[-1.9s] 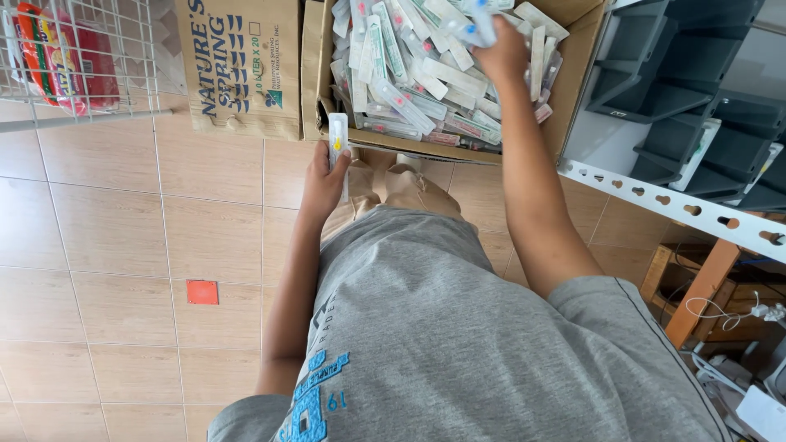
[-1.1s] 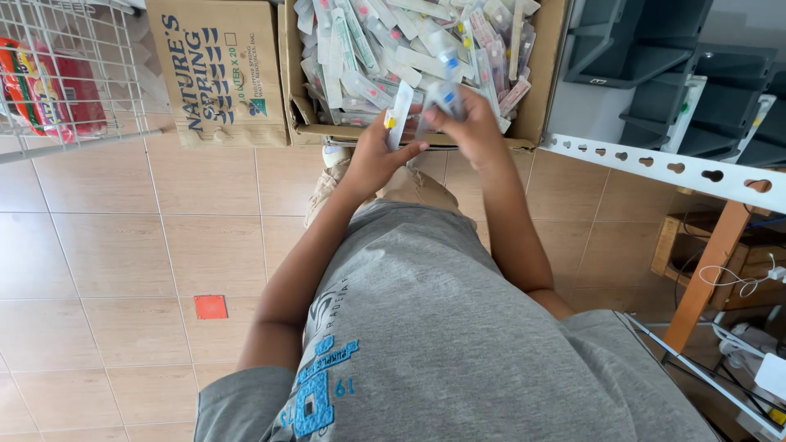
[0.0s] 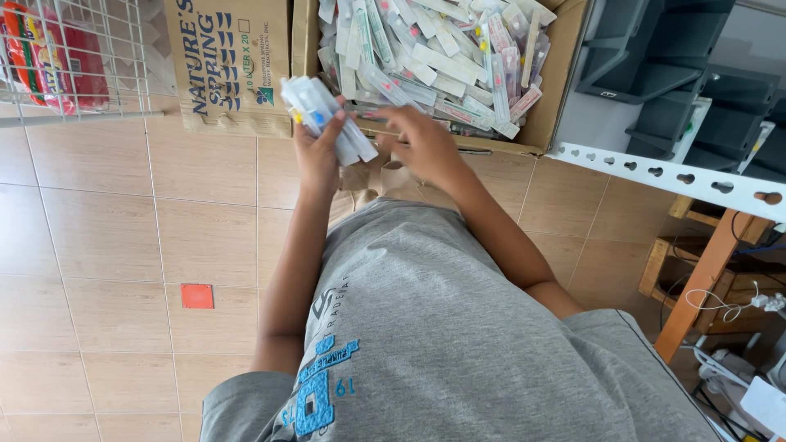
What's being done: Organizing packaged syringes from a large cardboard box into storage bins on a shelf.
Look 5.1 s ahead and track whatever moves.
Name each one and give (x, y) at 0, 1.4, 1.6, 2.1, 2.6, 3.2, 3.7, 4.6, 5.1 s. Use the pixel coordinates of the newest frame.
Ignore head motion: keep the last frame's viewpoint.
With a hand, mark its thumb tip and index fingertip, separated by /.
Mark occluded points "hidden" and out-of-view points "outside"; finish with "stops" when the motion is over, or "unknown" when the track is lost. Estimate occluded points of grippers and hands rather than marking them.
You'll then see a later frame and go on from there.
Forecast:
yellow syringe packet: (302, 119) (278, 131) (278, 131) (277, 132) (274, 133) (273, 134) (313, 129) (508, 216) (584, 252)
blue syringe packet: (332, 123) (309, 131) (310, 130) (308, 131) (305, 132) (304, 134) (341, 136) (522, 229) (592, 265)
pink syringe packet: hidden (454, 30) (456, 30) (415, 49) (394, 51) (388, 73) (468, 104) (577, 242) (660, 278)
pink syringe packet: hidden hidden hidden hidden hidden hidden (456, 105) (558, 237) (643, 274)
pink syringe packet: hidden hidden hidden hidden hidden hidden (434, 99) (544, 226) (620, 259)
left hand: (340, 113)/(324, 95) (315, 121)/(300, 107) (314, 121)/(302, 109) (313, 122)/(298, 109) (309, 122)/(295, 109) (307, 124)/(293, 111) (354, 132)/(345, 114) (539, 239)/(537, 218) (609, 276)/(606, 257)
right hand: (376, 144)/(382, 103) (454, 52)/(469, 20) (463, 50)/(472, 26) (415, 74)/(424, 49) (407, 73)/(411, 46) (392, 102)/(384, 83) (445, 121)/(446, 113) (540, 254)/(545, 241) (621, 283)/(625, 270)

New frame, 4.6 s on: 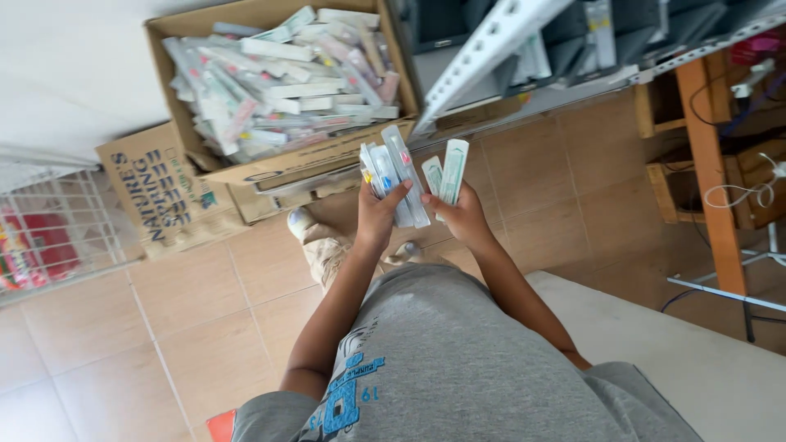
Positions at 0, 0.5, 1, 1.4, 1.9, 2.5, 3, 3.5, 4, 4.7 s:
yellow syringe packet: (370, 179) (454, 175) (452, 155) (454, 125) (408, 70) (425, 56) (445, 55) (514, 125) (520, 138) (458, 158)
blue syringe packet: (389, 184) (471, 182) (469, 166) (469, 133) (427, 69) (436, 69) (457, 67) (525, 135) (531, 150) (473, 166)
pink syringe packet: (452, 172) (552, 163) (554, 86) (652, 53) outside outside outside (633, 27) (538, 72) (487, 86)
pink syringe packet: (434, 177) (535, 169) (537, 92) (631, 61) outside outside hidden hidden hidden hidden
pink syringe packet: (405, 172) (492, 165) (488, 155) (486, 116) (434, 47) (448, 61) (470, 54) (540, 124) (545, 139) (482, 155)
left hand: (407, 184)/(398, 170) (491, 183)/(482, 169) (488, 167)/(477, 150) (488, 132)/(477, 122) (444, 61)/(410, 50) (452, 75)/(439, 57) (475, 70)/(460, 51) (541, 137)/(529, 125) (546, 152)/(531, 136) (487, 165)/(470, 153)
right hand: (426, 198)/(429, 187) (518, 186)/(521, 174) (527, 107)/(535, 104) (611, 71)/(616, 71) outside (750, 5)/outside (681, 15)/outside (626, 44)/(639, 25) (549, 80)/(546, 61) (497, 96)/(495, 78)

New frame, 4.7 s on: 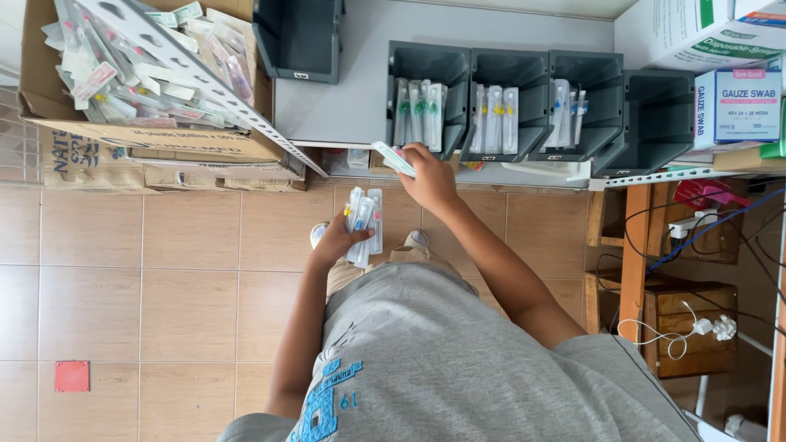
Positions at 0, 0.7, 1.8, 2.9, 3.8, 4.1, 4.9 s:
yellow syringe packet: (350, 215) (290, 195) (294, 192) (256, 196) (254, 197) (208, 201) (220, 195)
blue syringe packet: (361, 228) (301, 208) (309, 200) (280, 204) (278, 203) (232, 203) (243, 201)
pink syringe packet: (394, 160) (287, 87) (194, 164) (46, 330) (70, 294) (178, 179) (285, 116)
pink syringe packet: hidden hidden (363, 164) (361, 207) (348, 188) (347, 123) (363, 107)
pink syringe packet: (375, 221) (318, 202) (326, 189) (303, 170) (301, 173) (248, 170) (264, 176)
dark gray storage bin: (298, 33) (338, 36) (276, 113) stops
left hand: (373, 233)/(365, 214) (313, 215)/(311, 199) (325, 203)/(320, 191) (307, 204)/(302, 181) (305, 202)/(304, 182) (256, 197)/(246, 175) (263, 198)/(257, 180)
right hand: (401, 173)/(404, 156) (364, 119)/(359, 100) (363, 182)/(371, 146) (371, 218)/(373, 188) (386, 216)/(366, 166) (377, 155)/(357, 113) (347, 137)/(364, 101)

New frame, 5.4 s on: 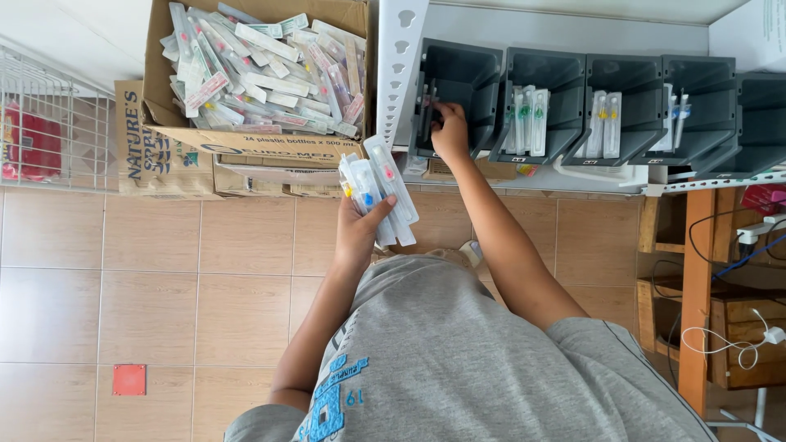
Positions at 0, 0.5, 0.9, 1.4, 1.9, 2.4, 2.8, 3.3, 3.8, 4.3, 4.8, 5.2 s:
yellow syringe packet: (350, 194) (353, 195) (351, 196) (351, 196) (353, 195) (351, 194) (353, 196) (369, 162) (384, 174) stops
blue syringe packet: (370, 200) (372, 202) (370, 203) (370, 203) (372, 203) (371, 201) (373, 203) (392, 173) (407, 186) stops
pink syringe packet: (432, 110) (432, 107) (448, 105) (447, 104) (446, 111) (459, 113) (455, 108) (448, 123) stops
pink syringe packet: (391, 178) (395, 181) (391, 180) (392, 181) (393, 180) (391, 180) (394, 183) (412, 162) (457, 118) (477, 102) (461, 107) (457, 109)
left hand: (392, 199)/(384, 186) (394, 202)/(385, 188) (392, 201)/(383, 186) (393, 201)/(384, 186) (394, 201)/(385, 185) (392, 200)/(383, 186) (394, 202)/(386, 186) (408, 174)/(396, 156) (415, 186)/(406, 170) stops
right hand: (437, 124)/(433, 103) (425, 121)/(440, 101) (435, 119)/(442, 105) (433, 117)/(441, 120) (438, 132)/(443, 122) (444, 139)/(453, 120) (449, 139)/(444, 123) (432, 162)/(420, 164) (449, 129)/(450, 136) (454, 133)/(464, 109) (464, 126)/(465, 104) (456, 131)/(458, 108)

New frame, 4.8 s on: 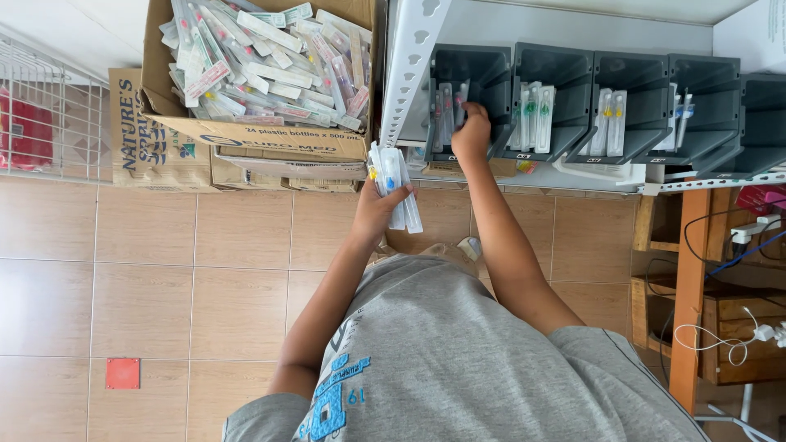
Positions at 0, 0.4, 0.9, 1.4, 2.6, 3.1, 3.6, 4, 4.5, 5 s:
yellow syringe packet: (376, 178) (382, 177) (383, 176) (373, 180) (479, 195) (534, 210) (566, 192) (555, 196) (571, 202) (555, 207)
blue syringe packet: (399, 189) (404, 189) (406, 187) (397, 189) (626, 154) (627, 120) (662, 131) hidden hidden hidden
blue syringe packet: hidden hidden hidden hidden (489, 203) (547, 214) (589, 189) (631, 150) (634, 140) hidden
blue syringe packet: hidden hidden hidden hidden (750, 249) outside outside outside outside outside
pink syringe packet: (461, 107) (456, 109) (454, 96) (442, 94) (486, 155) stops
left hand: (408, 187)/(400, 176) (413, 188)/(404, 174) (416, 185)/(409, 172) (405, 188)/(399, 177) (499, 203)/(493, 188) (546, 220)/(540, 214) (583, 195)/(576, 189) (564, 202)/(560, 186) (580, 204)/(571, 198) (563, 209)/(557, 196)
right hand: (463, 126)/(465, 104) (455, 131)/(458, 108) (443, 128)/(434, 107) (435, 113)/(431, 102) (597, 184)/(594, 178) (623, 140)/(614, 136) (595, 201)/(576, 197) (620, 172)/(615, 169) (597, 177)/(587, 176) (607, 163)/(600, 167)

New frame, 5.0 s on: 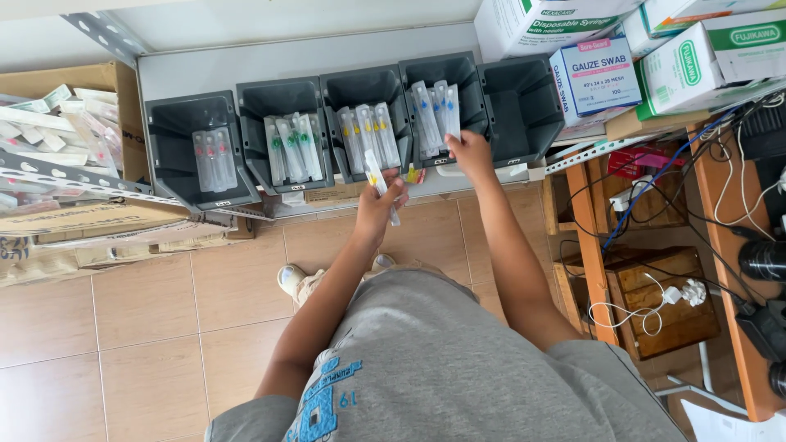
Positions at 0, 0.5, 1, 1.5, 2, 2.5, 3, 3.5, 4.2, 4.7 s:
yellow syringe packet: (378, 184) (383, 197) (379, 200) (379, 200) (388, 194) (392, 182) (412, 122) (427, 100) (427, 100) hidden
dark gray storage bin: (443, 108) (446, 103) (451, 101) (451, 85) (455, 106) (477, 94) (477, 94) (477, 94) (477, 94) hidden
left hand: (398, 185)/(397, 175) (400, 194)/(401, 185) (396, 199)/(399, 195) (394, 198)/(398, 196) (394, 192)/(397, 187) (394, 182)/(398, 178) (393, 206)/(396, 199) (321, 223)/(327, 218) (157, 283)/(162, 279) (125, 260)/(130, 257)
right hand: (445, 137)/(447, 142) (448, 163)/(438, 150) (457, 153)/(467, 152) (472, 121)/(470, 131) (465, 152)/(462, 159) (413, 208)/(408, 215) (420, 153)/(417, 149) (354, 206)/(355, 199) (198, 232)/(198, 230) (157, 202)/(151, 189)

